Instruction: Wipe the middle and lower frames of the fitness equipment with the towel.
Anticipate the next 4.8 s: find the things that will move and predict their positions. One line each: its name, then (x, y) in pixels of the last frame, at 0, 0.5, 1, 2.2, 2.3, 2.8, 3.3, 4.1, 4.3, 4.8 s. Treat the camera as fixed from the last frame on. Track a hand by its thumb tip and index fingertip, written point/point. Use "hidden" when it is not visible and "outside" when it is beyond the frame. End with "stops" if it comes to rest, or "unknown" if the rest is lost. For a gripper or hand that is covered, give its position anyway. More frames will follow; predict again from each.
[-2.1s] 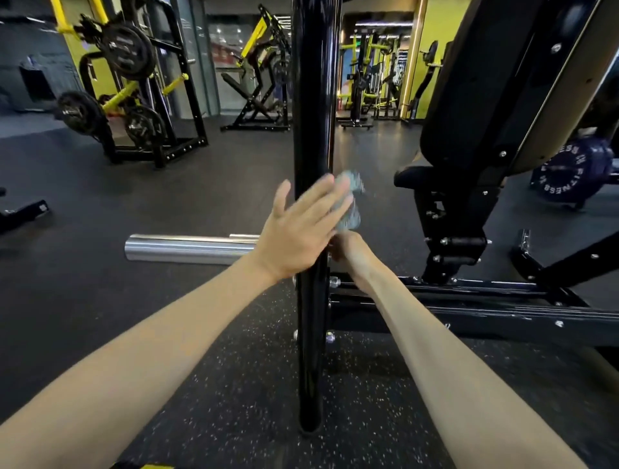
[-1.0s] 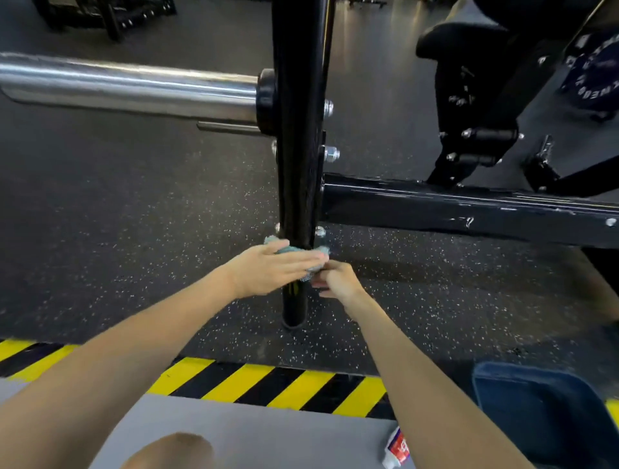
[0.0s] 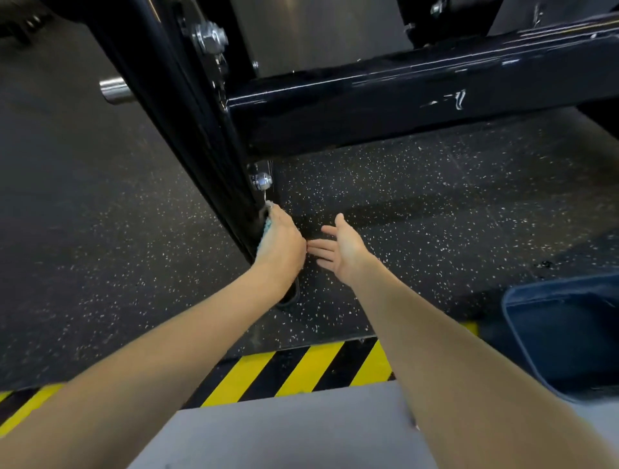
teal mesh towel: (267, 222) (286, 277) (275, 236) (284, 274) (273, 269) (223, 192) outside hidden hidden hidden
left hand: (292, 239)/(283, 214) (300, 298)/(303, 279) (275, 261)/(281, 236) (217, 258)/(254, 262) (215, 253)/(245, 255) (206, 184)/(208, 174) outside unknown
right hand: (339, 217)/(321, 230) (327, 228)/(314, 242) (304, 223)/(290, 235) (293, 237)/(285, 231) (303, 244)/(295, 236) (260, 203)/(253, 215) (59, 126)/(82, 179) unknown

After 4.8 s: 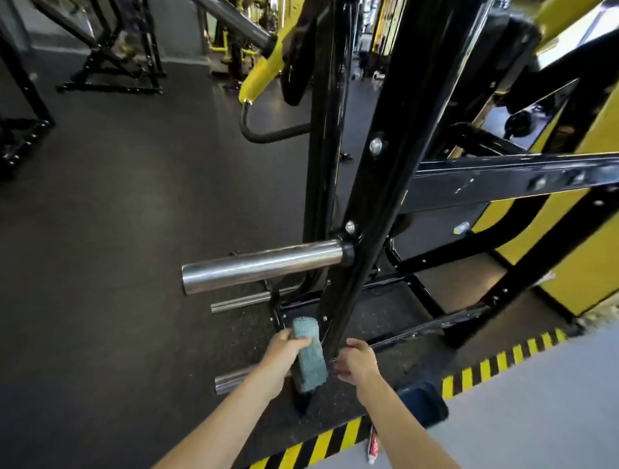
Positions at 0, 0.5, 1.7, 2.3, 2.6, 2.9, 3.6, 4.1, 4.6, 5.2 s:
teal mesh towel: (309, 354) (348, 291) (328, 323) (330, 321) (330, 323) (328, 325) (317, 337) (321, 336) (312, 339) (327, 329)
left hand: (311, 340)/(307, 336) (340, 278)/(336, 267) (325, 337)/(325, 323) (326, 334)/(327, 318) (327, 340)/(329, 322) (325, 343)/(326, 323) (316, 348)/(317, 336) (317, 345)/(318, 328) (307, 347)/(311, 330) (320, 331)/(324, 318)
right hand: (343, 355)/(344, 343) (343, 319)/(362, 296) (336, 341)/(340, 318) (338, 343)/(333, 331) (339, 347)/(332, 332) (343, 351)/(334, 330) (324, 334)/(334, 327) (327, 333)/(337, 328) (326, 334)/(336, 327) (338, 348)/(334, 330)

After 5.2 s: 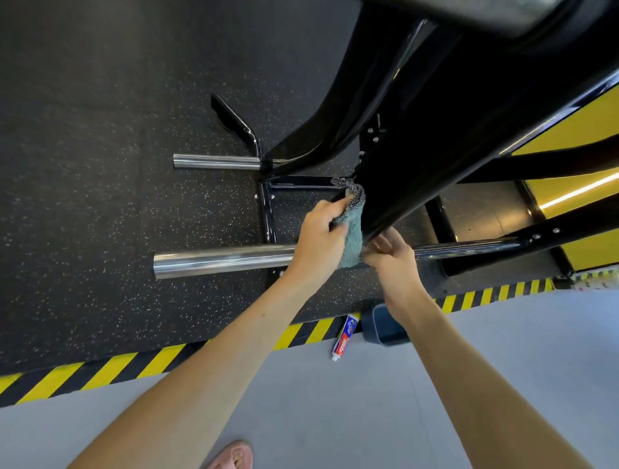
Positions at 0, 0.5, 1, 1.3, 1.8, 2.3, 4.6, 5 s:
teal mesh towel: (350, 222) (362, 241) (460, 169) (490, 166) (313, 197) (118, 192) (398, 128) (345, 186)
left hand: (337, 223)/(348, 203) (341, 230)/(364, 222) (443, 139)/(448, 101) (479, 138)/(486, 95) (314, 167)/(334, 160) (126, 188)/(153, 184) (365, 129)/(393, 118) (331, 189)/(349, 181)
right hand: (360, 255)/(360, 226) (390, 268)/(392, 225) (467, 224)/(470, 181) (502, 234)/(491, 188) (443, 223)/(411, 213) (156, 203)/(162, 166) (378, 216)/(365, 207) (393, 231)/(394, 223)

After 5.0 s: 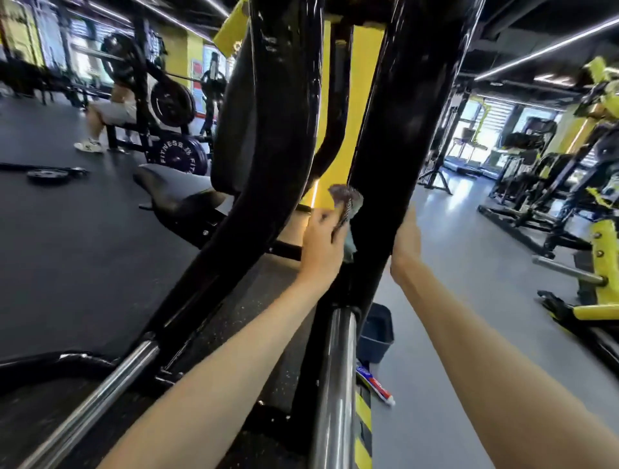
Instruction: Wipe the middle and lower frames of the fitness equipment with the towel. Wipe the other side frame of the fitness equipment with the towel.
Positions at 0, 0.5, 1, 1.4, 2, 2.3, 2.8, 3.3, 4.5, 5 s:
teal mesh towel: (345, 213) (328, 282) (345, 382) (345, 376) (320, 416) (334, 413) (320, 458) (291, 407) outside outside
left hand: (338, 225)/(340, 209) (321, 299)/(322, 279) (326, 386)/(335, 365) (336, 380)/(342, 376) (308, 418)/(314, 416) (322, 417)/(327, 414) outside/(318, 464) (286, 442)/(290, 408) outside outside
right hand: (405, 201)/(381, 212) (384, 265)/(366, 270) (350, 387)/(343, 374) (358, 399)/(346, 388) (348, 407)/(339, 401) (358, 405)/(341, 400) (353, 428)/(337, 426) (377, 457)/(360, 456) outside outside

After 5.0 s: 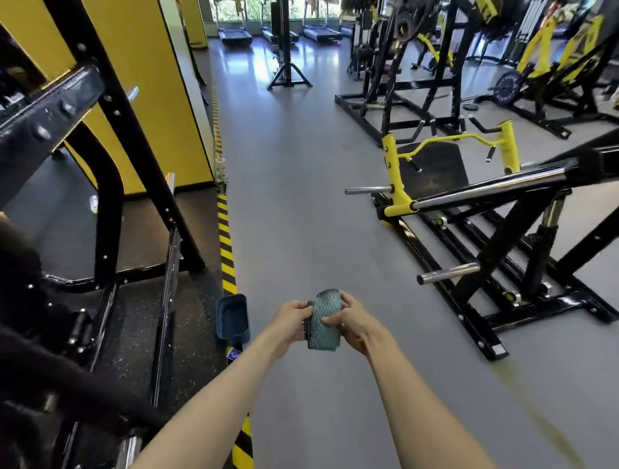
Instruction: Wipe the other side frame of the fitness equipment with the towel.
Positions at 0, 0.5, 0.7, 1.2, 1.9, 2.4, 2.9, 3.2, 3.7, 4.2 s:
teal mesh towel: (324, 321) (343, 200) (338, 171) (292, 126) (245, 76) (163, 49) outside outside outside outside
left hand: (312, 309)/(316, 310) (337, 182)/(338, 188) (333, 154)/(332, 162) (291, 110)/(288, 119) (250, 73)/(238, 71) (162, 42)/(157, 42) outside outside outside outside
right hand: (324, 327)/(322, 298) (345, 187)/(343, 187) (339, 162)/(336, 158) (292, 114)/(289, 112) (244, 66)/(233, 61) (161, 37)/(152, 33) outside outside outside outside

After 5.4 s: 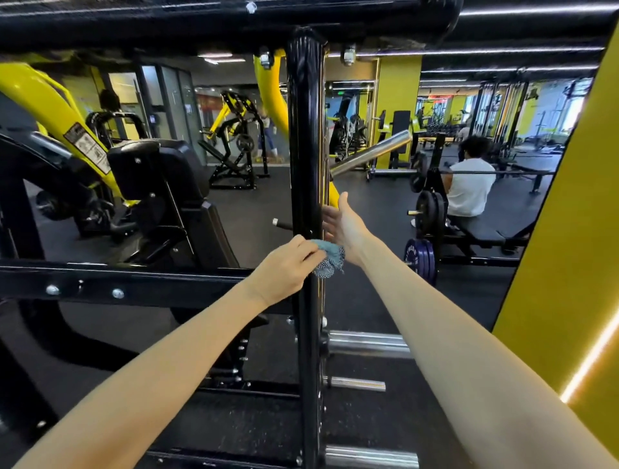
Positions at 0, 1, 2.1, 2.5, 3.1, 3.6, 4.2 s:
teal mesh towel: (327, 258) (329, 194) (329, 279) (332, 285) (325, 250) (326, 309) (329, 302)
left hand: (310, 253)/(322, 247) (307, 189)/(309, 185) (315, 273)/(318, 268) (320, 276)/(321, 273) (313, 246)/(310, 244) (344, 320)/(326, 324) (326, 302)/(324, 303)
right hand: (342, 193)/(313, 210) (344, 197)/(314, 208) (342, 227)/(316, 240) (341, 226)/(317, 241) (339, 222)/(314, 240) (333, 255)/(311, 268) (332, 248)/(314, 265)

